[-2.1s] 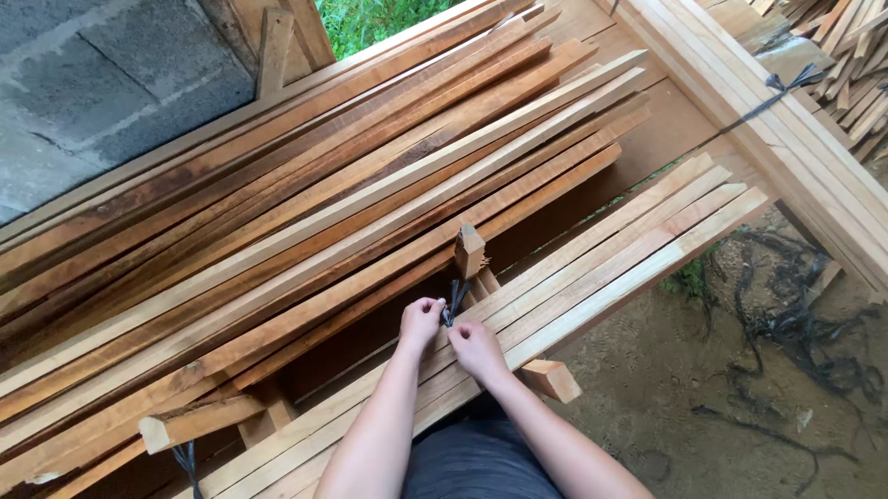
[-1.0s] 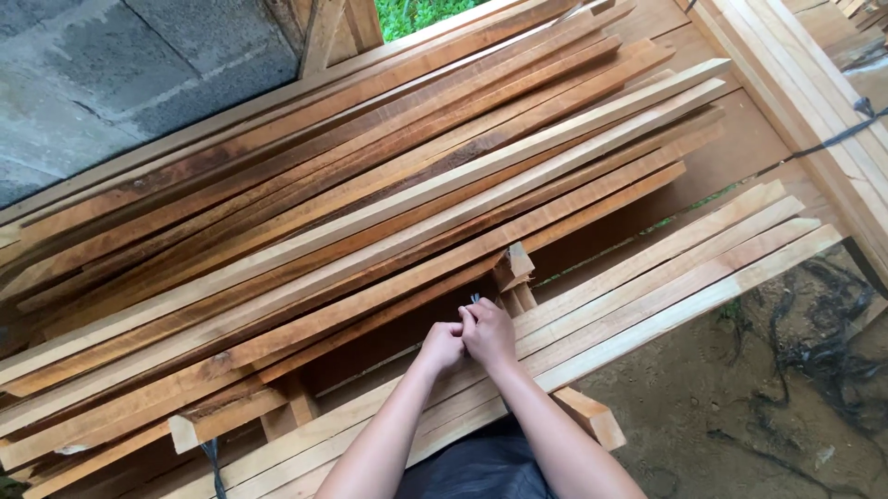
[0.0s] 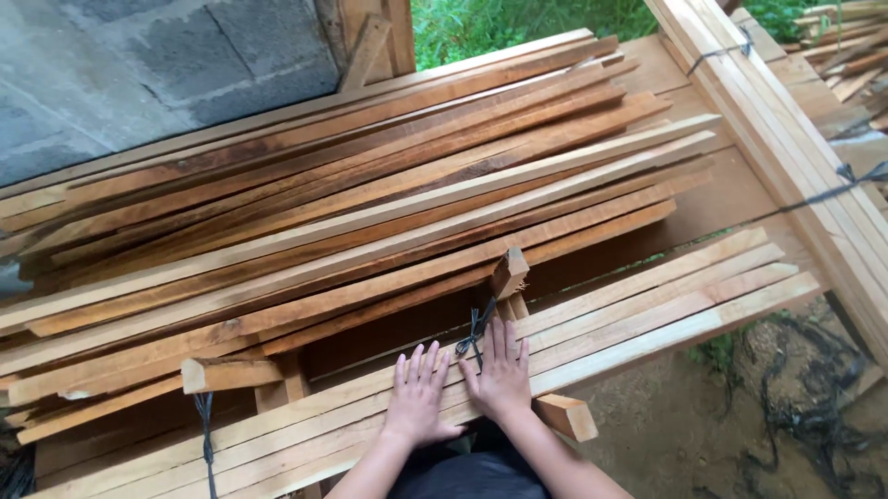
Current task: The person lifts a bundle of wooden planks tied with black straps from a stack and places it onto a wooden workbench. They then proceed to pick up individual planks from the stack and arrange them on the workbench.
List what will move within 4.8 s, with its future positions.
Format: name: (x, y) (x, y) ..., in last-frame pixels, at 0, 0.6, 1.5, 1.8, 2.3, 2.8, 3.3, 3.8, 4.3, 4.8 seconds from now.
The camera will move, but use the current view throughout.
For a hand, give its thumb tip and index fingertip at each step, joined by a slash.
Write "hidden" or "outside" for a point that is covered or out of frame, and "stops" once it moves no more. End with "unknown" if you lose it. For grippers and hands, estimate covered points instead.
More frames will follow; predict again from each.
bundle of wooden planks tied with black straps: (409, 398) (409, 398) (409, 398) (409, 398) (409, 398) (409, 398) (382, 400) (382, 401) (413, 387) (413, 387)
left hand: (461, 427)/(443, 352) (435, 431)/(427, 374) (386, 440)/(382, 392) (379, 430)/(383, 394) (377, 426)/(382, 390) outside outside outside/(206, 472) outside (379, 357)/(374, 353)
right hand: (462, 364)/(495, 326) (468, 428)/(493, 361) (395, 377)/(429, 358) (382, 378)/(421, 358) (372, 373)/(411, 365) (325, 401)/(321, 379) (207, 453)/(251, 425) (190, 455)/(249, 415) (232, 434)/(226, 394) (400, 360)/(424, 350)

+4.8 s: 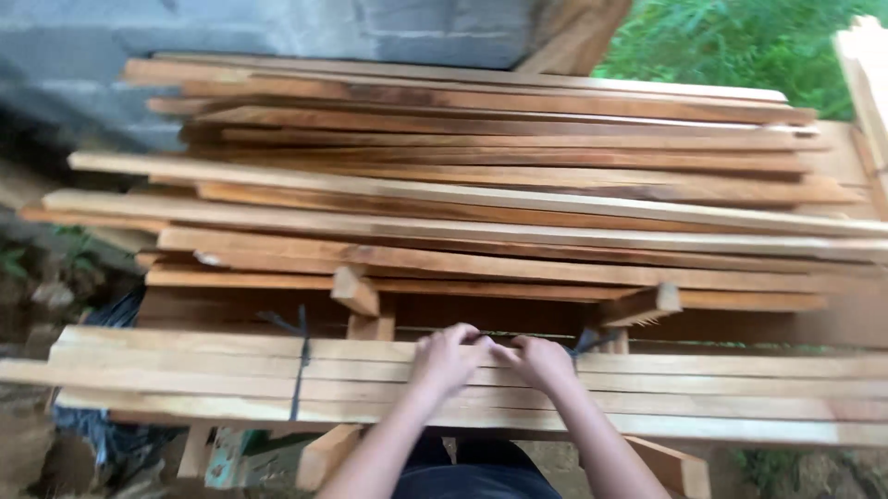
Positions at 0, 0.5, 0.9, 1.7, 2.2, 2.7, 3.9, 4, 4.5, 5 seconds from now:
bundle of wooden planks tied with black straps: (497, 388) (511, 395) (509, 388) (508, 421) (509, 425) (514, 425) (521, 430) (520, 426) (487, 433) (456, 450)
left hand: (488, 343)/(477, 336) (452, 342)/(440, 353) (443, 350)/(437, 348) (445, 435)/(454, 388) (448, 440)/(455, 384) (595, 392)/(569, 399) (515, 432)/(521, 399) (514, 430)/(524, 407) (530, 454)/(513, 397) (223, 482)/(180, 490)
right hand: (496, 352)/(515, 352) (490, 346)/(525, 357) (502, 353)/(530, 362) (538, 449)/(540, 398) (514, 454)/(541, 395) (610, 446)/(573, 440) (511, 387)/(519, 379) (491, 378)/(507, 389) (488, 359)/(489, 377) (336, 417)/(354, 389)

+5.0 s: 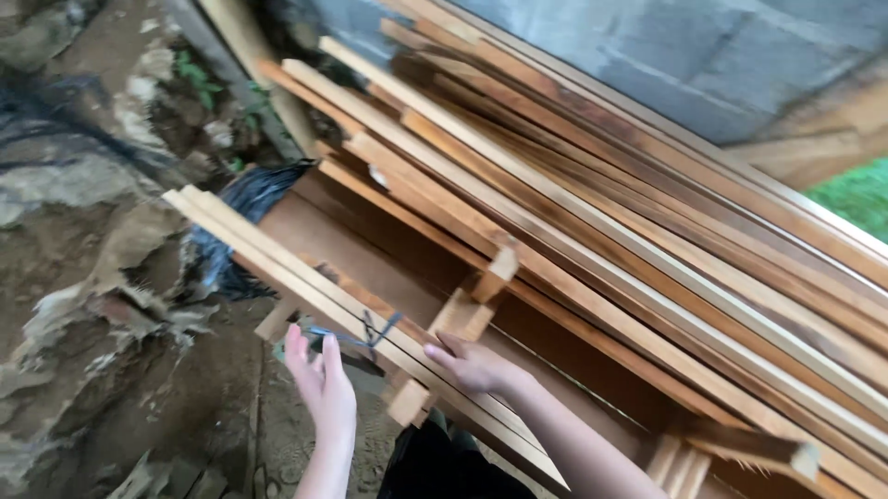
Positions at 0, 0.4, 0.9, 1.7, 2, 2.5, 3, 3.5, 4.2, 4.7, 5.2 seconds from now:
bundle of wooden planks tied with black straps: (520, 444) (478, 409) (465, 391) (521, 432) (530, 439) (540, 430) (556, 410) (565, 413) (556, 405) (577, 422) (582, 419)
left hand: (333, 343)/(295, 327) (359, 308)/(382, 310) (382, 316)/(381, 313) (418, 435)/(424, 440) (503, 435)/(503, 446) (521, 430)/(509, 432) (531, 391)/(528, 408) (510, 396)/(505, 386) (503, 385)/(497, 388) (515, 388)/(511, 402) (518, 381)/(492, 394)
right hand: (430, 350)/(442, 336) (381, 295)/(384, 299) (376, 294)/(377, 306) (503, 365)/(506, 365) (536, 404)/(552, 422) (535, 395)/(532, 412) (544, 374)/(550, 399) (545, 369)/(562, 379) (599, 479)/(570, 493) (654, 494)/(609, 480) (662, 490)/(621, 469)

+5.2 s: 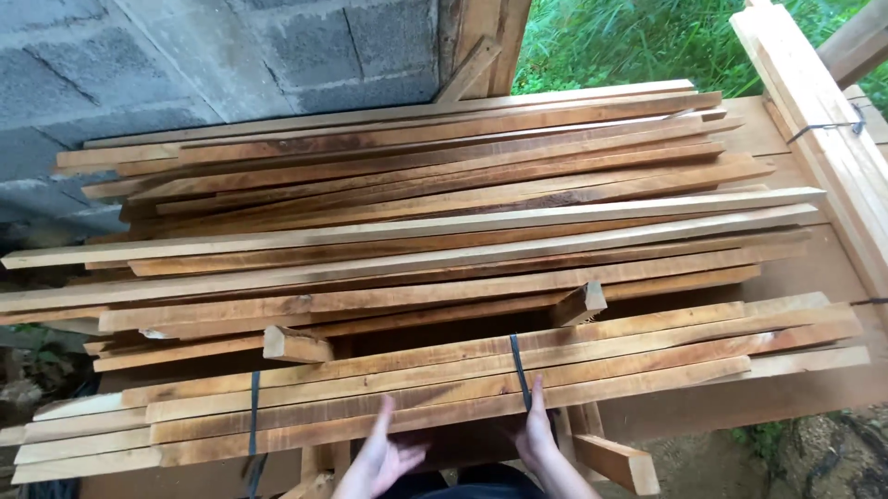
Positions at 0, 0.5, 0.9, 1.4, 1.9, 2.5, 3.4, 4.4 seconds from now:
bundle of wooden planks tied with black straps: (447, 384) (444, 384) (442, 384) (445, 381) (439, 380) (430, 378) (433, 363) (453, 370)
left hand: (381, 398)/(391, 416) (333, 401)/(365, 408) (329, 401)/(355, 409) (315, 418)/(349, 412) (309, 420)/(331, 428) (304, 407)/(327, 417) (204, 419)/(236, 436) (220, 412)/(249, 429)
right hand: (542, 380)/(524, 383) (556, 371)/(545, 381) (559, 376)/(537, 375) (581, 387)/(552, 381) (453, 379)/(457, 375) (428, 362)/(446, 330) (211, 398)/(275, 371) (255, 412)/(254, 366)

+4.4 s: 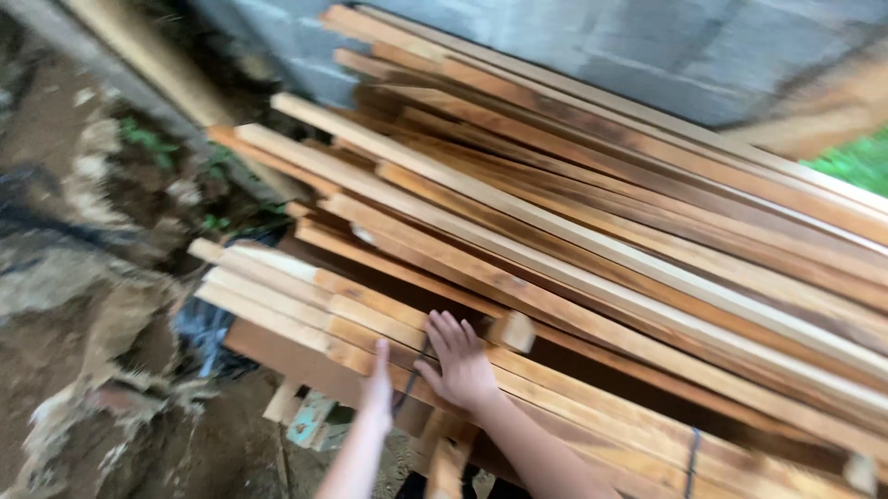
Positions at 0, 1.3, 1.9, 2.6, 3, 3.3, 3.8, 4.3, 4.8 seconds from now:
bundle of wooden planks tied with black straps: (597, 430) (557, 420) (557, 416) (567, 423) (567, 423) (566, 414) (565, 412) (564, 441) (557, 465)
left hand: (383, 342)/(382, 362) (718, 495)/(721, 445) outside/(743, 452) outside (544, 463)/(540, 462) (495, 424)/(504, 427) (500, 435)/(487, 436) (485, 455)/(494, 441) outside
right hand: (416, 364)/(431, 321) (815, 498)/(845, 493) (772, 484)/(811, 471) outside/(814, 497) (673, 463)/(665, 448) (554, 379)/(580, 368) (546, 374)/(570, 375) (525, 447)/(582, 416) (563, 498)/(579, 466)

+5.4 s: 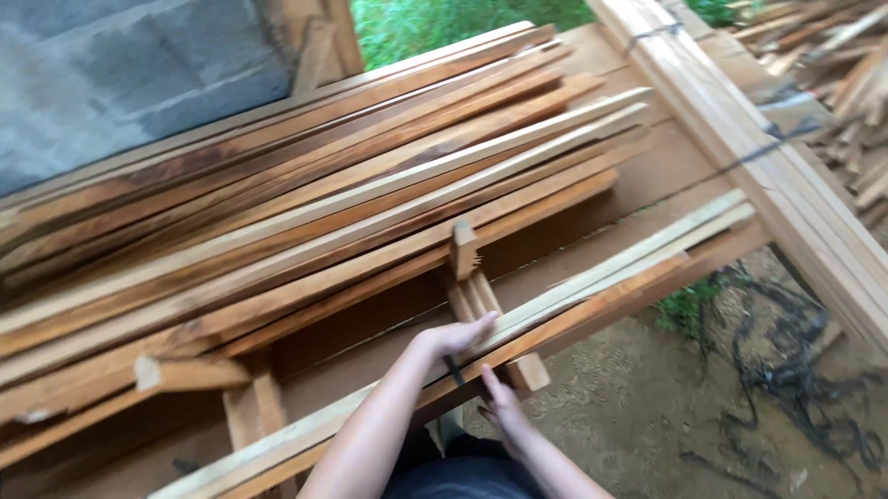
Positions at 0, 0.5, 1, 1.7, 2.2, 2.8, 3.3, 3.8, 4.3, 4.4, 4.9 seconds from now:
bundle of wooden planks tied with black straps: (388, 402) (391, 399) (394, 403) (379, 410) (398, 406) (387, 415) (351, 427) (335, 433) (332, 435) (327, 437) (333, 429)
left hand: (492, 315)/(490, 328) (493, 317)/(480, 331) (490, 316)/(483, 335) (405, 424)/(395, 377) (406, 422)/(392, 377) (252, 470)/(233, 451) outside outside/(199, 473) outside outside outside
right hand: (488, 370)/(472, 377) (487, 350)/(474, 351) (490, 340)/(466, 354) (429, 411)/(426, 374) (431, 417)/(431, 378) (297, 451)/(305, 418) outside/(187, 462) outside/(195, 479) outside/(176, 491) outside/(178, 488) (151, 486)/(202, 477)

